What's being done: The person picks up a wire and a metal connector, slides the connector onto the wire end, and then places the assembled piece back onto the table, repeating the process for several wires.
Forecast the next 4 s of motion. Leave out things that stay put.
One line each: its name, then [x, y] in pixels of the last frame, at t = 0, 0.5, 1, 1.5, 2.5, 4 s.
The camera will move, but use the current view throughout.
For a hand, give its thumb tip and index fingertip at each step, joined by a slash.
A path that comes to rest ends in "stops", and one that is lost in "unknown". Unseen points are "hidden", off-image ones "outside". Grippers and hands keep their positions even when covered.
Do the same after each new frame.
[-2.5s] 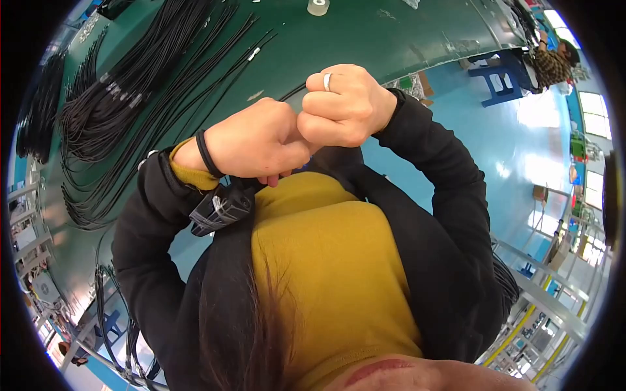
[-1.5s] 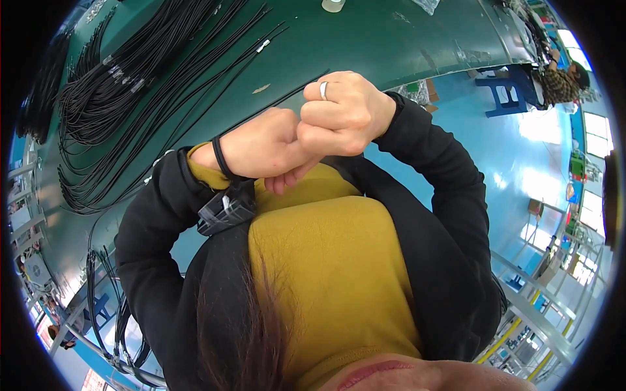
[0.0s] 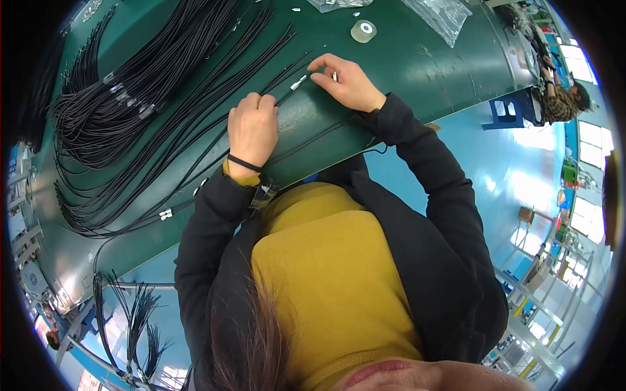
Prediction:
black wire: [210, 166] [244, 174] [212, 190] [238, 179] [218, 197] [218, 197]
black wire: hidden hidden [204, 140] [204, 140] [197, 145] [217, 166]
handful of small metal connectors: [335, 76] [341, 98] hidden hidden [358, 97] [335, 107]
left hand: [275, 109]/[272, 104] [319, 108]/[316, 103] [197, 176]/[193, 173] [161, 209]/[159, 203] [276, 73]/[273, 72] [303, 105]/[304, 101]
right hand: [317, 72]/[317, 70] [322, 96]/[322, 96] [353, 88]/[355, 87] [352, 97]/[354, 95] [348, 74]/[339, 79] [329, 84]/[319, 87]

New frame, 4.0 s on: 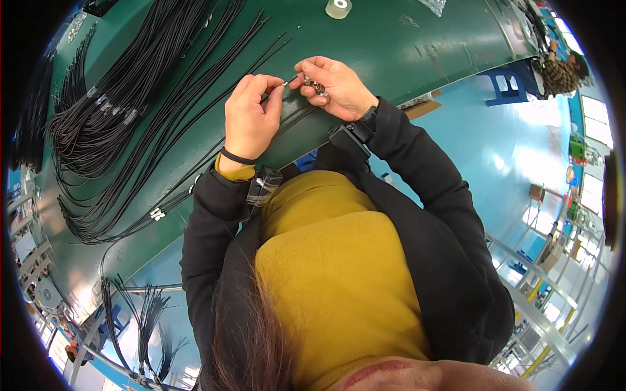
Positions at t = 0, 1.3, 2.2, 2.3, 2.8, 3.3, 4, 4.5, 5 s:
black wire: [202, 162] [203, 162] [193, 151] [178, 171] [290, 108] stops
black wire: hidden hidden [166, 148] [166, 148] [166, 148] [192, 122] [199, 133] [199, 141] [201, 148]
handful of small metal connectors: [315, 87] [292, 98] hidden hidden hidden [339, 66] [332, 63] [332, 67] [332, 72]
left hand: [279, 89]/[279, 85] [285, 94]/[286, 88] [177, 164]/[175, 159] [158, 192]/[156, 186] [172, 154]/[168, 146] [259, 68]/[258, 65] [271, 79]/[272, 70] [274, 82]/[279, 74] [273, 82]/[276, 74]
right hand: [305, 64]/[296, 69] [288, 70]/[280, 87] [326, 59]/[331, 62] [331, 59]/[338, 61] [348, 51]/[348, 59] [325, 41]/[320, 50] [314, 40]/[313, 47] [315, 39]/[315, 50] [314, 40]/[312, 54]

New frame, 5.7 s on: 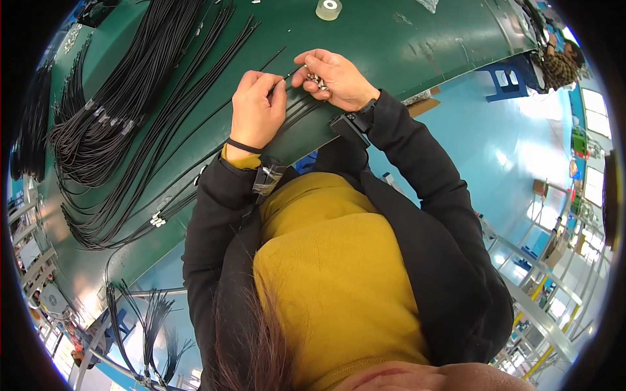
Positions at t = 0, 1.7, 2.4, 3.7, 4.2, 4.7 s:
black wire: [200, 126] [200, 126] [198, 139] stops
left hand: [281, 85]/[281, 81] [161, 184]/[157, 172] [278, 84]/[276, 79] [282, 96]/[280, 94] stops
right hand: [307, 55]/[295, 63] [335, 59]/[335, 64] [312, 57]/[305, 52] [305, 65]/[297, 62] stops

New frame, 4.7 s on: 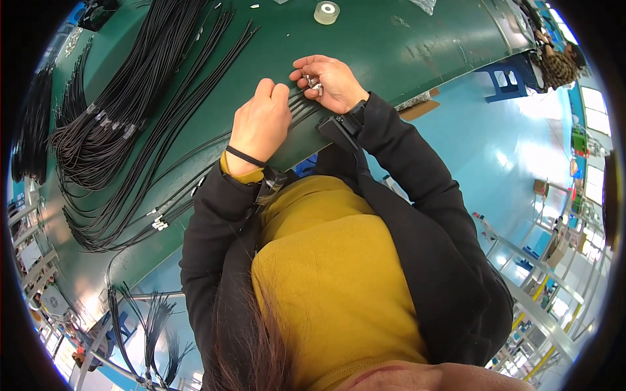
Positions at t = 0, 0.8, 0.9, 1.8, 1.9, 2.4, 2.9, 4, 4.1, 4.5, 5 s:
black wire: [201, 147] [199, 149] [199, 148] [199, 149] [199, 149] [200, 149] [201, 147] [177, 170] [179, 164] [187, 162] [194, 176]
handful of small metal connectors: [313, 84] [315, 84] [318, 86] [324, 91] [326, 91] [327, 89] [304, 72] hidden hidden hidden hidden
left hand: [280, 103]/[280, 102] [274, 96]/[274, 92] [273, 95]/[273, 92] [278, 85]/[278, 82] [278, 85]/[278, 83] [277, 86]/[277, 82] [284, 90]/[283, 83] [272, 94]/[274, 93] [267, 97]/[265, 97] [162, 182]/[160, 182] [153, 194]/[150, 193]
right hand: [304, 68]/[296, 65] [307, 59]/[297, 69] [302, 63]/[298, 70] [307, 59]/[299, 65] [306, 59]/[297, 64] [307, 62]/[294, 68] [284, 74]/[283, 79] [295, 66]/[295, 71] [295, 66]/[296, 70] [313, 64]/[319, 69] [325, 94]/[334, 94]

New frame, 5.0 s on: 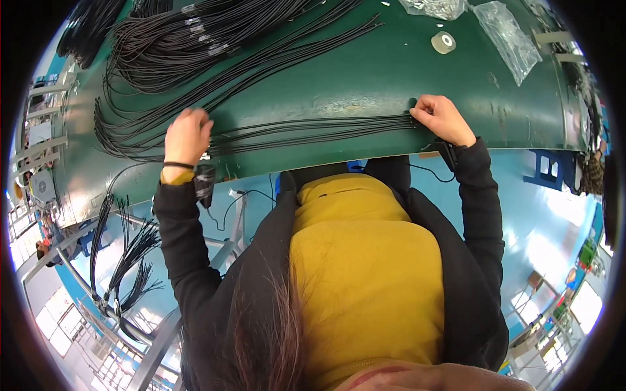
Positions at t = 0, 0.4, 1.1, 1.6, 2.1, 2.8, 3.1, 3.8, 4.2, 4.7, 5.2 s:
black wire: [264, 124] [285, 123] [376, 108] [376, 108] [376, 108] hidden hidden hidden hidden hidden hidden
black wire: hidden [279, 99] [268, 110] [290, 100] [292, 100] [295, 97] [298, 96] [298, 108] [298, 108] [295, 110] [281, 121]
handful of small metal connectors: hidden hidden [435, 98] [426, 93] [414, 95] [408, 95] [420, 98] [415, 98] [415, 96] [416, 92] hidden
left hand: [207, 122]/[204, 120] [249, 100]/[250, 94] [355, 80]/[354, 73] [371, 78]/[372, 73] [383, 86]/[385, 82] [389, 78]/[390, 73] [391, 83]/[391, 81] [393, 92]/[391, 92] [393, 92]/[391, 91] [389, 87]/[388, 84] [398, 87]/[393, 85]
right hand: [414, 111]/[420, 114] [423, 96]/[420, 100] [431, 78]/[422, 77] [423, 75]/[416, 71] [409, 78]/[403, 75] [402, 79]/[392, 80] [418, 75]/[408, 73] [411, 73]/[405, 70] [399, 74]/[398, 68] [415, 71]/[409, 73] [404, 78]/[403, 86]

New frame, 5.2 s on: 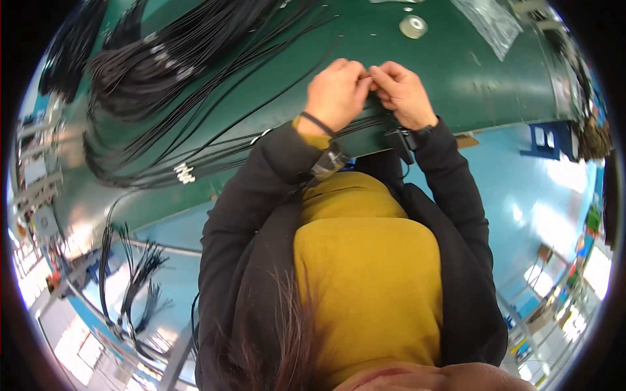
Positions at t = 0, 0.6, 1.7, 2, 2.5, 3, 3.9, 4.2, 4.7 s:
black wire: [252, 136] [241, 136] [359, 99] [359, 99] hidden hidden hidden hidden hidden
black wire: [249, 112] [249, 112] [245, 124] [244, 125] [247, 124] [253, 120] [255, 120] [254, 119] [250, 116]
handful of small metal connectors: hidden hidden hidden [394, 82] hidden hidden [381, 72] [380, 87] hidden
left hand: [366, 81]/[361, 80] [192, 157]/[192, 155] [354, 72]/[354, 67] [352, 75]/[353, 70] [350, 76]/[352, 73] [362, 78]/[360, 75] [354, 74]/[354, 72] [352, 78]/[352, 74] [339, 78]/[336, 75]
right hand: [371, 70]/[372, 79] [376, 76]/[382, 80] [388, 57]/[383, 60] [386, 56]/[381, 61] [365, 65]/[367, 74] [384, 63]/[375, 56] [397, 58]/[380, 56] [375, 61]/[365, 66] [367, 62]/[366, 65]

